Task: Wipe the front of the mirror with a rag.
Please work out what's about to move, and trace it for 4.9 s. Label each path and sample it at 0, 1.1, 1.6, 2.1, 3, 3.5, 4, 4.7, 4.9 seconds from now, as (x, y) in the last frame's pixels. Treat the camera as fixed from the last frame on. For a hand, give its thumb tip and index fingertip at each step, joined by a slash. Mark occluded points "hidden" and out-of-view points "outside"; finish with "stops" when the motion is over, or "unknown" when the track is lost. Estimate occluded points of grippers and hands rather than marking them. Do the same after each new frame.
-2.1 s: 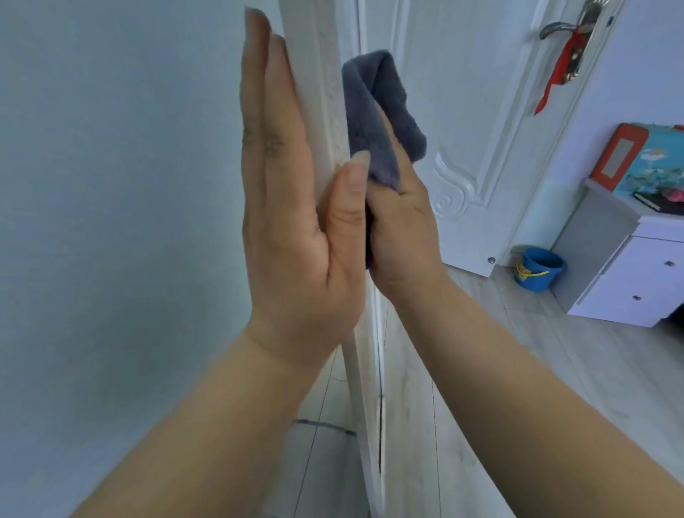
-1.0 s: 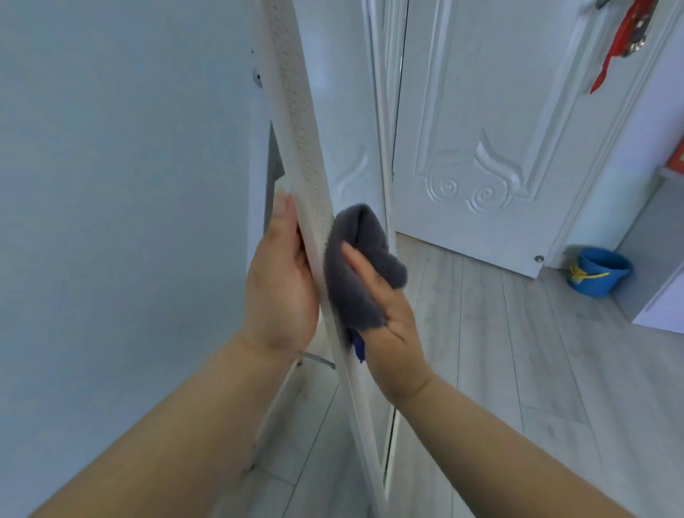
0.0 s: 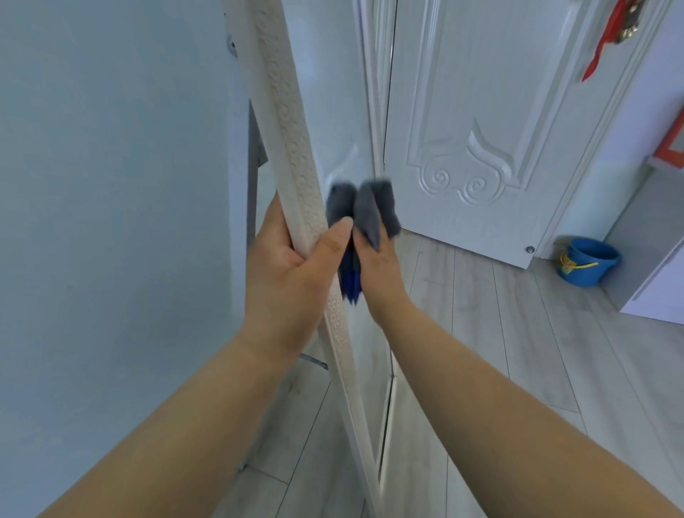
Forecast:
gray and blue rag: (375, 214) (384, 157) (396, 227) (380, 244) (364, 321) (365, 383) (379, 366) (378, 312) (385, 332)
left hand: (345, 224)/(332, 195) (352, 300)/(324, 252) (362, 251)/(366, 253) (354, 305)/(350, 256) (332, 308)/(344, 294) (319, 325)/(332, 315) (360, 383)/(346, 378) (372, 367)/(381, 360) (372, 368)/(373, 348)
right hand: (352, 225)/(351, 223) (366, 162)/(375, 153) (381, 224)/(391, 226) (359, 238)/(357, 229) (340, 357)/(332, 314) (358, 400)/(339, 377) (367, 381)/(361, 347) (363, 324)/(366, 294) (373, 335)/(374, 318)

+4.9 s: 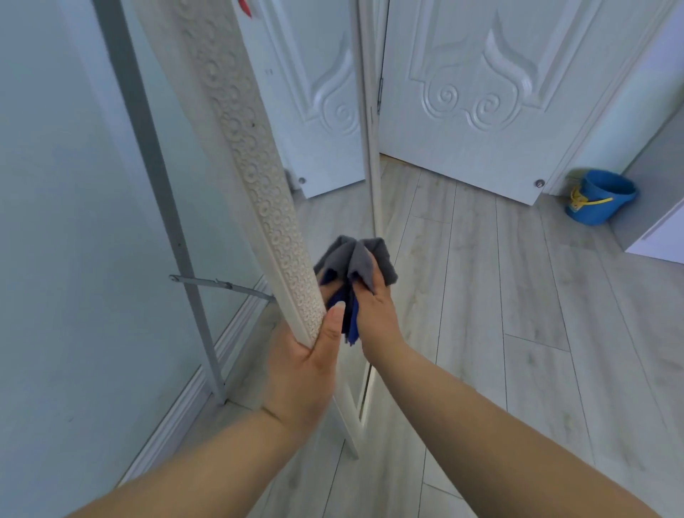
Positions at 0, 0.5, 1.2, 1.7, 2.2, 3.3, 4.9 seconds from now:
gray and blue rag: (369, 267) (383, 223) (391, 210) (357, 227) (360, 247) (365, 344) (379, 204)
left hand: (344, 308)/(349, 284) (341, 310)/(335, 330) (338, 308)/(324, 331) (329, 288)/(335, 296) (335, 291)/(342, 323) (345, 303)/(348, 329) unknown
right hand: (354, 270)/(357, 251) (368, 223)/(363, 221) (374, 212)/(379, 209) (335, 239)/(346, 210) (340, 257)/(342, 231) (347, 345)/(340, 324) (360, 223)/(372, 202)

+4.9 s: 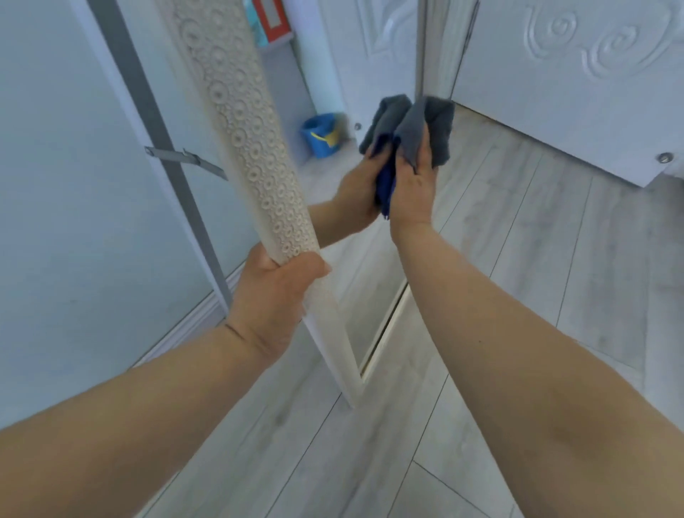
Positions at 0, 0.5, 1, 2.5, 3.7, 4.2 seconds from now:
gray and blue rag: (423, 133) (439, 86) (424, 231) (352, 376) (375, 304) (381, 308)
right hand: (395, 153)/(416, 132) (413, 98)/(435, 68) (413, 225)/(412, 228) (358, 380)/(355, 352) (355, 329)/(354, 301) (370, 329)/(377, 285)

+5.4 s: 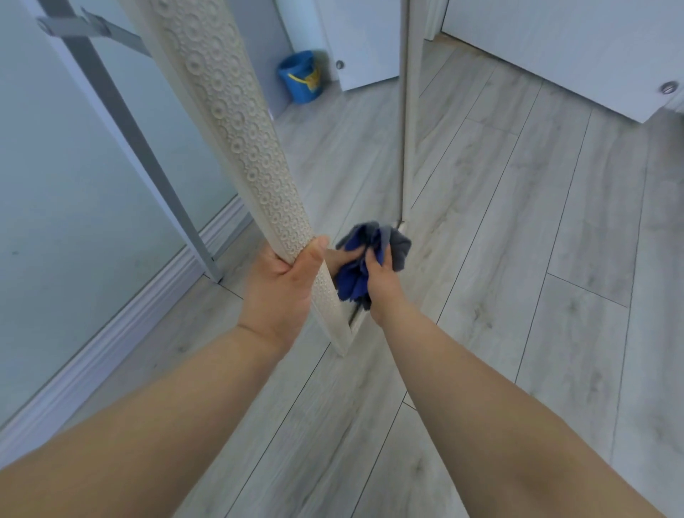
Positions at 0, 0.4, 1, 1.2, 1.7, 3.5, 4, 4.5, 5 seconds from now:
gray and blue rag: (383, 252) (389, 171) (391, 217) (405, 128) (406, 201) (378, 277) (371, 338) (375, 348) (390, 319)
left hand: (325, 239)/(344, 254) (325, 233)/(332, 243) (320, 242)/(336, 242) (332, 164)/(349, 156) (385, 191)/(393, 190) (324, 238)/(317, 259) (330, 242)/(310, 273) (370, 340)/(352, 330) (390, 358)/(398, 325)
right hand: (366, 248)/(378, 240) (370, 168)/(376, 150) (381, 198)/(370, 199) (389, 142)/(397, 122) (399, 193)/(393, 189) (373, 292)/(373, 273) (372, 329)/(372, 332) (377, 334)/(371, 329) (382, 326)/(377, 314)

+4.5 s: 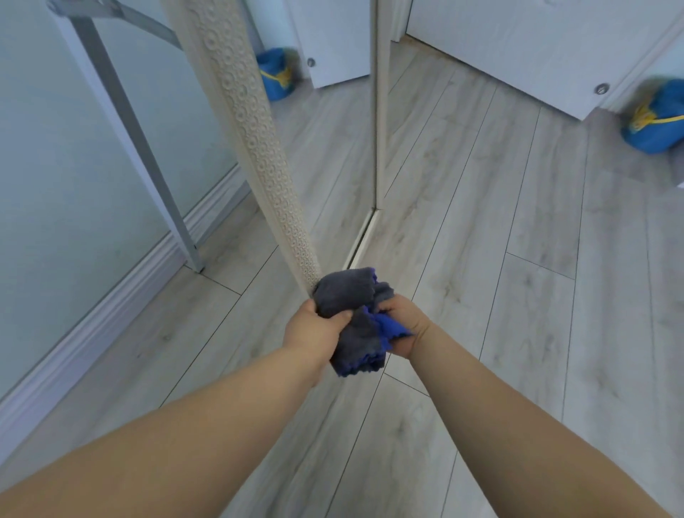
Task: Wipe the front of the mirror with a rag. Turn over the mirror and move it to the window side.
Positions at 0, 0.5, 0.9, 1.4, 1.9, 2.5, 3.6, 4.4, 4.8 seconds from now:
gray and blue rag: (358, 318) (370, 292) (397, 210) (363, 243) (345, 260) outside hidden hidden hidden
left hand: (353, 309)/(336, 304) (371, 324)/(378, 297) (328, 287)/(295, 290) (329, 252)/(334, 245) (321, 262)/(315, 271) (279, 204)/(280, 193) unknown
right hand: (359, 306)/(353, 302) (363, 299)/(357, 291) (388, 209)/(400, 213) (361, 252)/(357, 254) (338, 267)/(337, 263) outside unknown

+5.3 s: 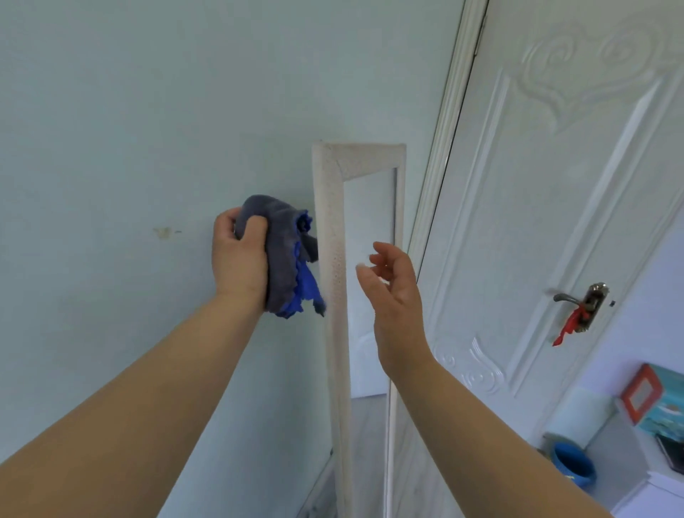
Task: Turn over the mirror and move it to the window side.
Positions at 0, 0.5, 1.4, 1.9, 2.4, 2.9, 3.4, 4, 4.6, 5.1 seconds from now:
gray and blue rag: (283, 254) (301, 262) (337, 276) (382, 309) (416, 343) (444, 383) (443, 408) (454, 407) (624, 441) outside
white-framed standing mirror: (366, 390) (366, 390) (403, 351) (449, 365) (478, 385) (521, 411) (513, 420) (519, 419) outside hidden
left hand: (260, 220)/(258, 215) (292, 230)/(290, 225) (335, 232)/(321, 240) (386, 260)/(369, 275) (422, 301)/(402, 310) (459, 350)/(453, 331) (456, 380)/(442, 370) (473, 372)/(445, 366) (680, 405)/(635, 397) unknown
right hand: (358, 269)/(368, 244) (308, 298)/(351, 249) (412, 277)/(431, 235) (548, 286)/(573, 246) outside outside outside (668, 503)/(667, 501) outside unknown

